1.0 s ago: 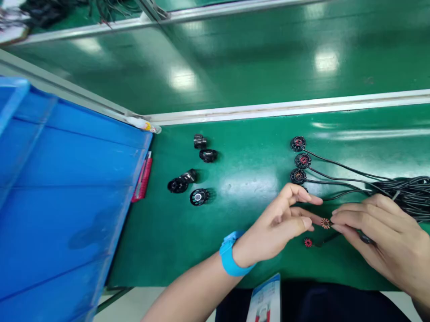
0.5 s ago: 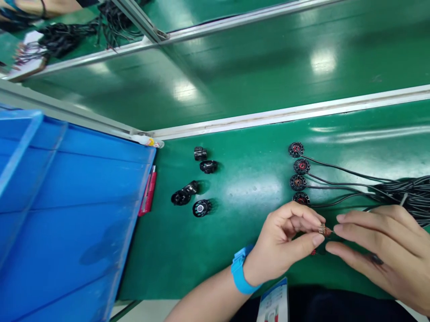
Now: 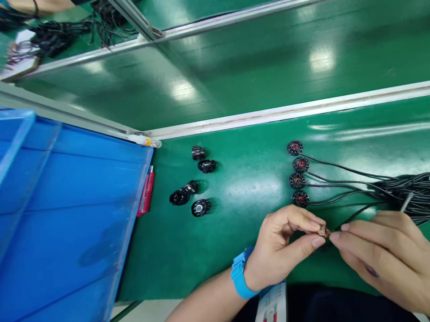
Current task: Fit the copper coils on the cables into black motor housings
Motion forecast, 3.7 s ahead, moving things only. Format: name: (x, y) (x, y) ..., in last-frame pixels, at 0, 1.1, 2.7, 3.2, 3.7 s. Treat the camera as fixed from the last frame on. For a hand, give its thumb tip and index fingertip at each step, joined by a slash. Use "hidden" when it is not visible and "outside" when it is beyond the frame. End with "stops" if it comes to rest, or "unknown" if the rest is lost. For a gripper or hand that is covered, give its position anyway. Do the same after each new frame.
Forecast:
copper coil on black cable: (323, 232) (327, 235) (419, 207) (369, 220) (333, 230)
black motor housing: (200, 207) (200, 207) hidden (229, 199) (249, 211)
thin metal tool with dark handle: (382, 252) (379, 245) hidden hidden (378, 243)
left hand: (325, 242)/(316, 236) (329, 248)/(324, 241) (248, 220)/(262, 206) (225, 190)/(239, 177) (262, 220)/(252, 202)
right hand: (350, 244)/(336, 245) (340, 237)/(347, 241) (416, 198)/(405, 208) unknown

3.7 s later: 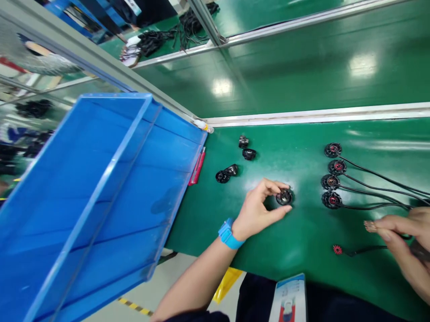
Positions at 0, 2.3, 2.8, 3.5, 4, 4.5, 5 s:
copper coil on black cable: (370, 226) (347, 225) (347, 224) (338, 208) stops
red copper coil on black cable: (338, 250) hidden hidden (338, 244) (353, 236) (356, 238) (359, 240)
black motor housing: (284, 196) (344, 225) (344, 224) (337, 208) stops
thin metal tool with dark handle: (420, 252) (402, 246) (397, 244) (412, 237) (423, 231) (429, 231) (418, 226)
left hand: (291, 208)/(284, 191) (346, 232)/(338, 217) (349, 234)/(338, 217) (336, 251)/(340, 242) (364, 257)/(350, 236) (365, 253)/(347, 238) (364, 249)/(346, 238)
right hand: (374, 229)/(369, 225) (403, 256)/(379, 236) (372, 242)/(361, 251) (394, 248)/(388, 244) (365, 250)/(358, 240) (373, 242)/(375, 249) (364, 247)/(360, 234)

